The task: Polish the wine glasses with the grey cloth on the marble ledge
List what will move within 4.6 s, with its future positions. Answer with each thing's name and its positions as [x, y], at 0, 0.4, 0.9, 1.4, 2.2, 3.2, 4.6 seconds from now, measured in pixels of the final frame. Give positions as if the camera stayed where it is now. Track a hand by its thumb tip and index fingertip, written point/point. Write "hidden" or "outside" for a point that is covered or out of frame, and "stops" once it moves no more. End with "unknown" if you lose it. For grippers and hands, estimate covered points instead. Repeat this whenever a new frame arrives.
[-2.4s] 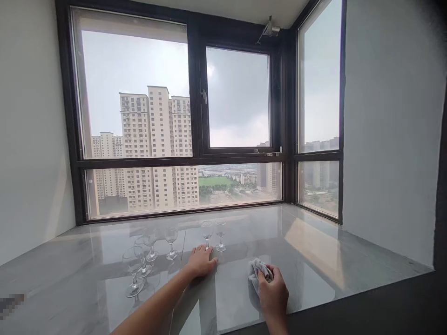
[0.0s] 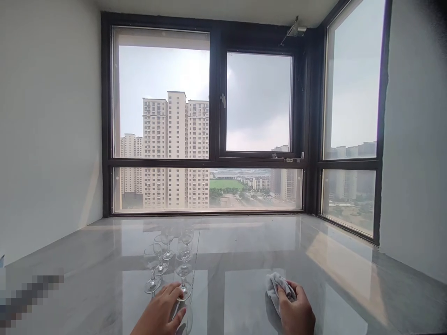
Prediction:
grey cloth: [278, 287] [278, 286] [276, 287] [245, 259] [271, 262] [277, 262] [267, 260]
clear wine glass: [184, 276] [185, 268] [239, 256] [241, 262] [244, 259] [233, 252] [235, 242]
left hand: [182, 308]/[185, 301] [189, 282]/[189, 286] [234, 263]/[235, 272] [235, 269]/[238, 273] [240, 269]/[240, 274] [239, 257]/[234, 263] [189, 255]/[187, 254]
right hand: [281, 284]/[284, 286] [281, 283]/[284, 283] [280, 280]/[282, 281] [250, 269]/[246, 266] [272, 258]/[278, 260] [280, 256]/[281, 257] [269, 253]/[271, 254]

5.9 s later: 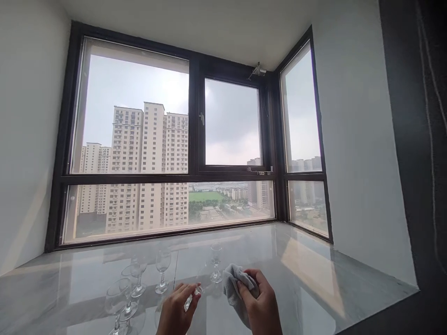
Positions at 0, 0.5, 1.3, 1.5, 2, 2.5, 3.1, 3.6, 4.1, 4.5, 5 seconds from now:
grey cloth: [237, 286] [226, 279] [241, 288] [245, 290] [251, 289] [250, 294] [239, 299] [245, 300] [256, 294] [255, 291] [250, 296]
clear wine glass: [198, 289] [218, 299] [213, 293] [220, 294] [225, 278] stops
clear wine glass: [163, 270] [163, 270] [163, 270] [163, 270] [163, 270] [163, 270] [170, 265] [217, 286] [229, 310] [228, 317] [224, 297]
left hand: [199, 290]/[202, 286] [214, 311]/[212, 316] [219, 294]/[213, 308] [225, 297]/[218, 306] [225, 287]/[224, 286] [168, 268]/[159, 265] [175, 269]/[172, 263] [207, 298]/[211, 289] [211, 312]/[221, 310] [210, 315]/[226, 307] [212, 301]/[213, 307]
right hand: [238, 274]/[241, 276] [229, 280]/[226, 276] unknown

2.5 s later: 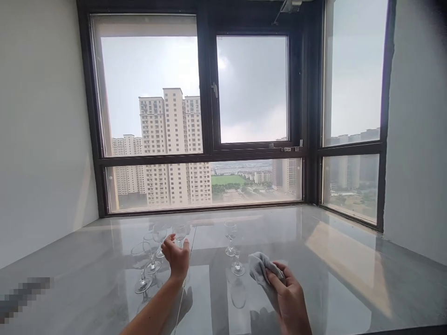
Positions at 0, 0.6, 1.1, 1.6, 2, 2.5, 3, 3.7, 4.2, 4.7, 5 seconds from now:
grey cloth: [263, 271] [251, 273] [257, 275] [270, 271] [269, 269] [263, 273] [251, 284] [287, 271] [284, 269] [276, 269] [272, 271]
clear wine glass: [180, 236] [187, 235] [229, 258] [240, 281] [240, 286] [236, 269] [235, 259] [234, 277] [239, 274] [239, 268] [240, 263]
left hand: [184, 237]/[176, 234] [192, 239]/[189, 234] [220, 267]/[224, 260] [223, 280]/[233, 279] [222, 282]/[239, 277] [224, 270]/[226, 275] [235, 272]/[237, 276] [242, 279]/[234, 290] [244, 288]/[238, 289] [239, 282]/[237, 278] [184, 273]/[181, 278]
right hand: [267, 264]/[270, 263] [251, 269]/[252, 270] [257, 270]/[258, 271] [271, 267]/[271, 268] [270, 267]/[270, 267] [265, 265]/[265, 265] [253, 278]/[257, 276] [293, 267]/[297, 268] [291, 266]/[294, 266] [283, 265]/[286, 264] [278, 268]/[283, 264]

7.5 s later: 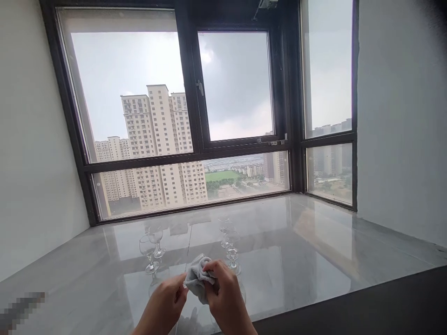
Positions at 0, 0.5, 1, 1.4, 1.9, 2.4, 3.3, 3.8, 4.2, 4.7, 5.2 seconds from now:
grey cloth: [199, 276] [210, 267] [208, 271] [273, 251] [281, 254] [282, 255] [280, 257] [245, 259] [210, 274] [213, 279] [209, 279]
clear wine glass: [187, 280] [195, 290] [194, 271] [207, 239] [214, 231] stops
clear wine glass: [149, 252] [149, 252] [149, 252] [149, 252] [149, 252] [149, 252] [149, 252] [149, 253] [196, 271] [208, 312] [191, 277]
left hand: [188, 287]/[190, 292] [187, 298]/[188, 302] [204, 265]/[204, 270] [212, 242]/[211, 246] [209, 249]/[208, 242] [229, 275]/[238, 262] [215, 256]/[215, 261] [158, 252]/[152, 249] [189, 283]/[190, 282] [193, 309]/[199, 308] [205, 282]/[205, 289]
right hand: [206, 282]/[203, 276] [214, 264]/[217, 265] [212, 263]/[216, 265] [281, 251]/[286, 252] [289, 254]/[293, 254] [290, 254]/[294, 255] [288, 257]/[292, 256] [251, 255]/[254, 252] [217, 275]/[214, 270] [218, 276]/[217, 274] [214, 278]/[215, 274]

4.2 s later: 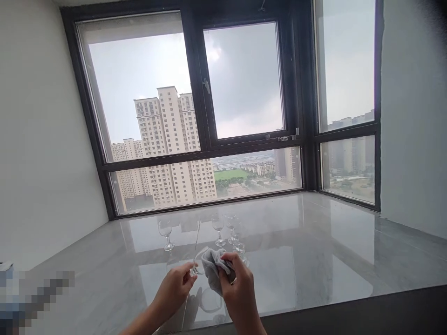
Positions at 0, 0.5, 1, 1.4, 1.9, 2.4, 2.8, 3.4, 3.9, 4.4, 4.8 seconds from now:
grey cloth: [215, 267] [218, 272] [215, 272] [218, 279] [282, 254] [287, 258] [279, 262] [261, 264] [240, 269] [236, 280] [258, 279]
clear wine glass: [203, 264] [213, 303] [197, 269] [194, 253] [221, 241] stops
clear wine glass: [166, 233] [166, 233] [166, 233] [166, 233] [166, 233] [166, 233] [165, 230] [210, 254] [233, 291] [218, 265] [219, 254]
left hand: [196, 275]/[197, 275] [199, 299]/[205, 299] [211, 275]/[211, 282] [207, 255]/[206, 267] [226, 248]/[222, 253] [179, 231]/[174, 228] [172, 236]/[165, 232] [207, 264]/[208, 254] [217, 296]/[226, 284] [223, 262]/[223, 274] [226, 255]/[223, 262]
right hand: [222, 268]/[220, 264] [223, 269]/[223, 268] [220, 271]/[220, 268] [224, 275]/[223, 272] [290, 249]/[292, 247] [292, 251]/[294, 250] [283, 258]/[284, 258] [261, 270]/[258, 261] [246, 271]/[241, 262] [236, 273]/[236, 266] [262, 278]/[259, 271]

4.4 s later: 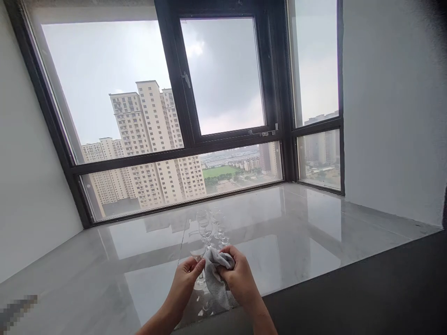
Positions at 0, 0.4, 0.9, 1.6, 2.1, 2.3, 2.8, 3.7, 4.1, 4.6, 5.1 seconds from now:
grey cloth: [219, 274] [240, 270] [262, 266] stops
clear wine glass: [225, 245] [225, 245] [225, 245] [225, 245] [225, 245] [225, 245] [225, 245] [226, 244] [172, 256] [139, 260] [138, 260]
clear wine glass: [205, 234] [205, 234] [205, 234] [205, 234] [207, 236] [205, 238] [145, 245] stops
clear wine glass: [200, 262] [201, 251] [205, 249] [153, 231] stops
left hand: [206, 258]/[208, 270] [210, 251]/[208, 258] [209, 259]/[209, 261] [157, 240]/[154, 245] [210, 261]/[213, 248] [213, 261]/[217, 251] [153, 266]/[155, 257] [233, 276]/[235, 255] [177, 293]/[181, 273] [144, 290]/[144, 275] [215, 252]/[212, 238]
right hand: [219, 267]/[220, 260] [244, 268]/[241, 262] [263, 260]/[262, 256] stops

